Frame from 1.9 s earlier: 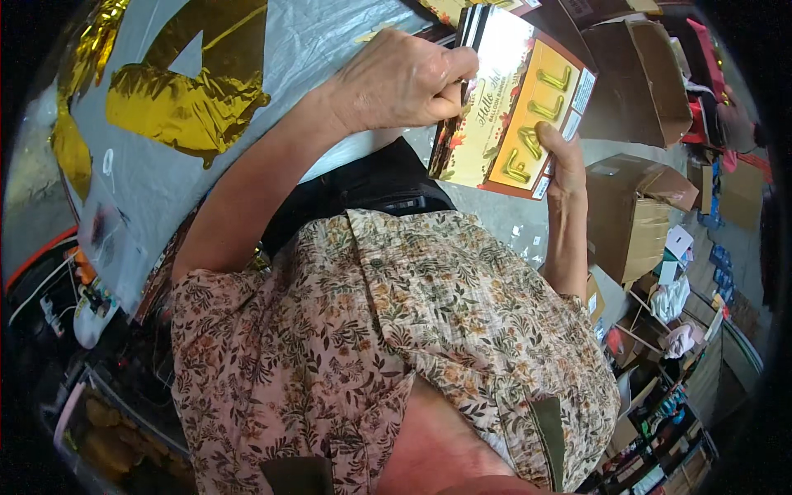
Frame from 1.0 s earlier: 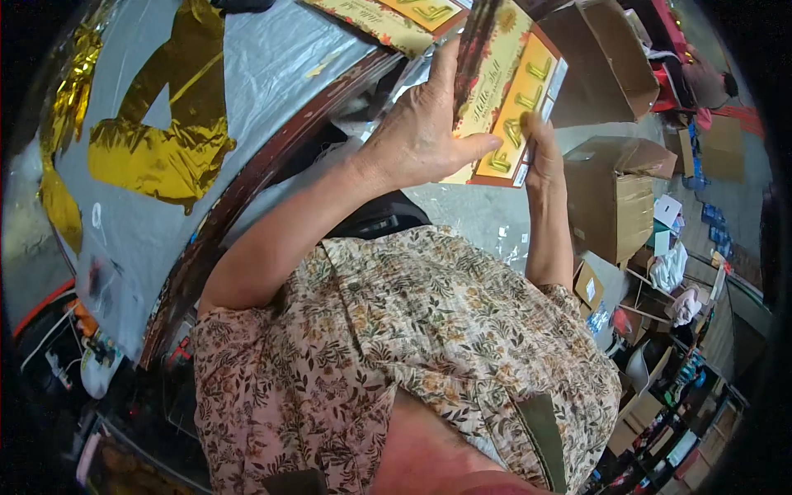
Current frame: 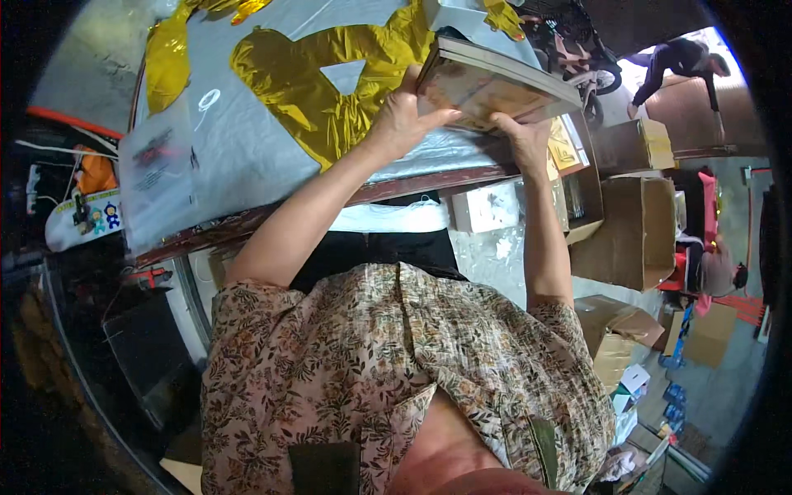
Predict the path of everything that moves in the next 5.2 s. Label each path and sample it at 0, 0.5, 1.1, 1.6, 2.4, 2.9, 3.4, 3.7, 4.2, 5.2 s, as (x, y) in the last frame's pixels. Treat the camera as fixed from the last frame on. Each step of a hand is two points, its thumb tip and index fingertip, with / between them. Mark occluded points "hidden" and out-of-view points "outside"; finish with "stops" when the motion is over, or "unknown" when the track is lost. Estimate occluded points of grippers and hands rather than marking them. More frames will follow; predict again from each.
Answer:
thick stack of FALL cards: (495, 87) (549, 107) (556, 153) (546, 160) (538, 161) (540, 164) (530, 165) (536, 163) (542, 166) (528, 101)
left hand: (457, 118)/(433, 83) (502, 134)/(493, 71) (497, 152)/(516, 130) (484, 165)/(487, 153) (480, 166)/(493, 156) (479, 165)/(488, 157) (478, 156)/(485, 150) (475, 177)/(481, 170) (466, 184)/(496, 171) (489, 132)/(455, 39)
right hand: (493, 113)/(502, 99) (558, 118)/(548, 100) (567, 157)/(545, 135) (559, 164)/(548, 141) (553, 166)/(540, 142) (550, 165)/(534, 144) (545, 168)/(534, 143) (548, 164)/(534, 143) (554, 170)/(535, 147) (515, 130)/(530, 113)

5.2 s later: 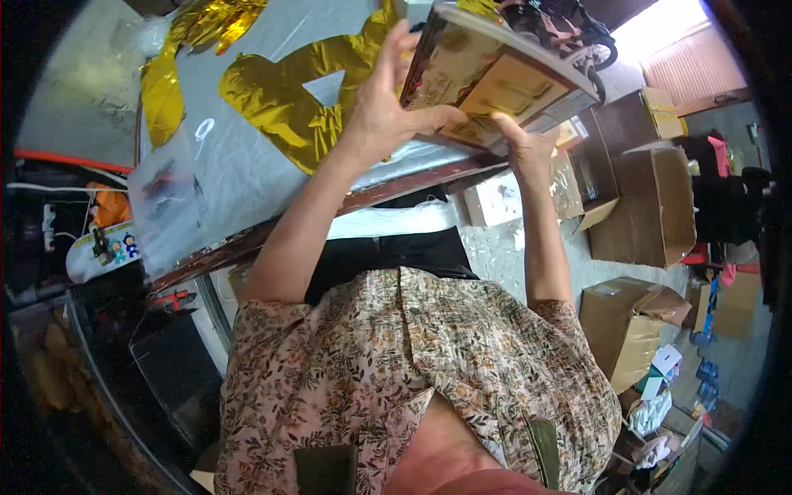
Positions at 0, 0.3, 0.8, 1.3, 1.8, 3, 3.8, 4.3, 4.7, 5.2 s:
thick stack of FALL cards: (495, 80) (470, 77) (437, 104) (475, 83) (498, 32) (487, 37) stops
thin batch of FALL cards: hidden hidden hidden hidden hidden (491, 24) (492, 45) (486, 85) (532, 139) (558, 178)
left hand: (463, 121)/(414, 34) (447, 105)/(413, 71) (402, 122)/(384, 93) (430, 86)/(435, 94) (446, 102)/(443, 100) (488, 67)/(468, 56) (443, 61)/(429, 35) (417, 85)/(426, 71) (472, 122)/(476, 114) (506, 156)/(512, 141)
right hand: (496, 114)/(510, 94) (472, 103)/(481, 79) (452, 125)/(456, 103) (517, 81)/(510, 95) (515, 22)/(517, 37) (524, 25)/(533, 32) (536, 73)/(530, 67) (512, 105)/(508, 95) (555, 164)/(554, 149) (574, 208)/(574, 189)

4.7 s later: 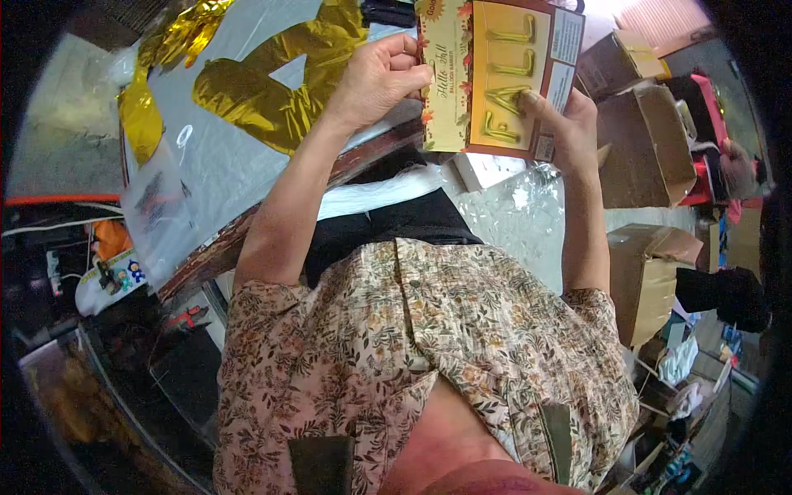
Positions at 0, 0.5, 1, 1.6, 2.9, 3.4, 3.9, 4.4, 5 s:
thin batch of FALL cards: (497, 77) (535, 112) (525, 129) (558, 116) (422, 76) stops
thin batch of FALL cards: hidden hidden hidden hidden outside outside outside outside (294, 34)
left hand: (433, 70)/(436, 63) (475, 97)/(479, 84) (462, 110)/(473, 111) (478, 165)/(490, 161) (393, 67)/(382, 71) (446, 17)/(415, 8) (445, 19)/(415, 12) outside (267, 40)/(269, 31)
right hand: (527, 97)/(524, 85) (558, 139)/(554, 123) (549, 146)/(543, 128) (582, 143)/(574, 132) outside outside outside outside (487, 108)/(484, 117)

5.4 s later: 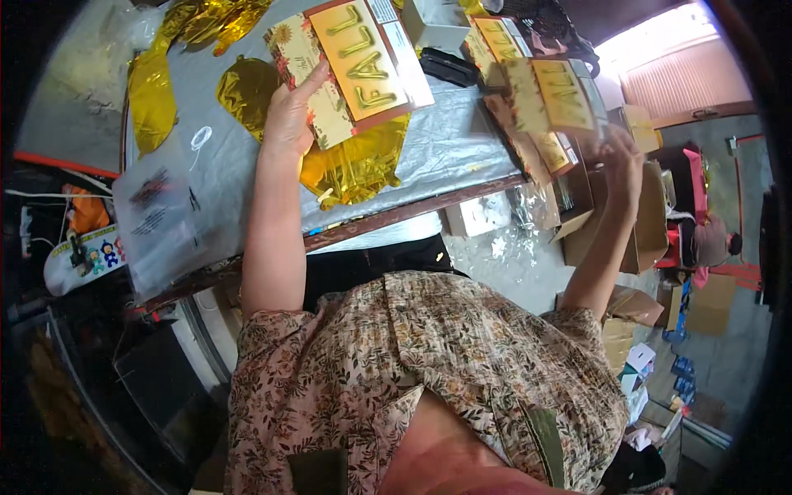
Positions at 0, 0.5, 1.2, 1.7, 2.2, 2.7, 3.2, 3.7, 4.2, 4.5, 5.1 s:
thin batch of FALL cards: (554, 97) (507, 53) hidden hidden hidden hidden hidden hidden hidden hidden hidden
thin batch of FALL cards: (346, 68) (375, 74) (484, 125) (519, 159) (549, 190) (541, 201) (540, 203) (531, 203) (528, 203) (530, 203) (536, 190)
left hand: (325, 64)/(327, 52) (360, 76)/(362, 67) (434, 136)/(430, 95) (464, 147)/(467, 134) (505, 180)/(506, 168) (495, 190)/(498, 177) (494, 189)/(506, 186) (485, 197)/(498, 192) (486, 192)/(498, 184) (486, 196)/(497, 188) (480, 212)/(488, 203)
right hand: (613, 131)/(606, 129) (546, 77)/(551, 69) (513, 153)/(513, 131) (543, 190)/(548, 166) (566, 221)/(571, 201) (564, 231)/(570, 207) (561, 225)/(561, 202) (553, 221)/(550, 200) (555, 221)/(553, 199) (553, 220)/(549, 200) (559, 214)/(554, 197)

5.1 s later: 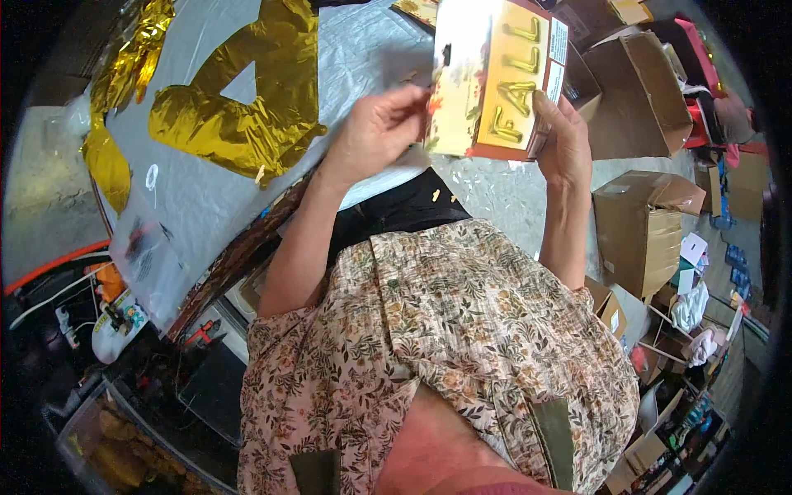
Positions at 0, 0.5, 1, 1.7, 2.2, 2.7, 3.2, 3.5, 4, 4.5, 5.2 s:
thin batch of FALL cards: (497, 77) (523, 67) (514, 63) outside outside hidden hidden hidden hidden hidden hidden
gold foil letter A balloon: (241, 106) (241, 106) (241, 106) (241, 106) (241, 106) (241, 106) (243, 115) (237, 108) (218, 146) hidden hidden
bundle of white strings: (386, 179) (386, 179) (386, 179) (386, 179) (386, 179) (341, 208) (307, 230) (307, 230) (307, 230) (352, 211) (379, 189)
left hand: (433, 123)/(441, 111) (436, 88)/(447, 77) (422, 88)/(431, 78) (437, 198)/(432, 191) (318, 259)/(317, 261) (294, 251)/(284, 241) (271, 160)/(266, 161) (248, 175)/(242, 181) (249, 267)/(256, 263) (292, 262)/(278, 229) (298, 217)/(292, 209)
right hand: (539, 97)/(529, 80) (564, 93)/(560, 76) (557, 85)/(550, 67) outside outside (424, 179)/(411, 173) (311, 112)/(282, 94) (292, 115)/(266, 99) (243, 102)/(229, 87) (449, 172)/(425, 150) (498, 202)/(493, 196)

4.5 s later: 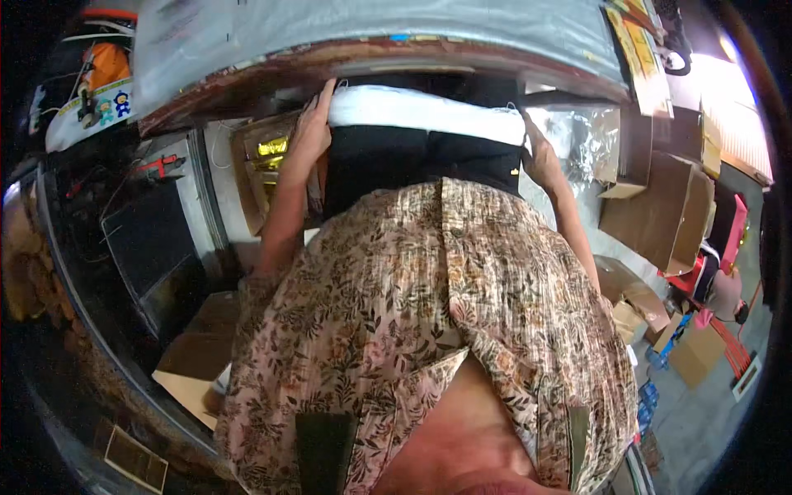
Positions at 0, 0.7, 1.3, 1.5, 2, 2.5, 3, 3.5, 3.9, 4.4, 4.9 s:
bundle of white strings: (427, 113) (469, 112) (471, 109) (474, 108) (449, 105) stops
single white string: hidden hidden hidden (478, 92) (448, 88) (450, 87) (449, 92) (597, 9) (513, 34) (533, 47) (597, 31)
left hand: (322, 124)/(334, 83) (374, 81)/(370, 71) (440, 85)/(433, 82) (448, 83)/(445, 81) (446, 93)/(442, 88) (443, 93)/(439, 88) (428, 101)/(426, 91) outside outside outside (592, 64)/(586, 78)
right hand: (527, 146)/(524, 114) (530, 200)/(530, 192) (536, 129)/(537, 121) (540, 123)/(539, 113) (460, 93)/(459, 88) (461, 88)/(461, 84) (472, 95)/(473, 89) (649, 27)/(643, 2) (624, 25)/(603, 16) (597, 18)/(579, 20) (606, 55)/(596, 29)

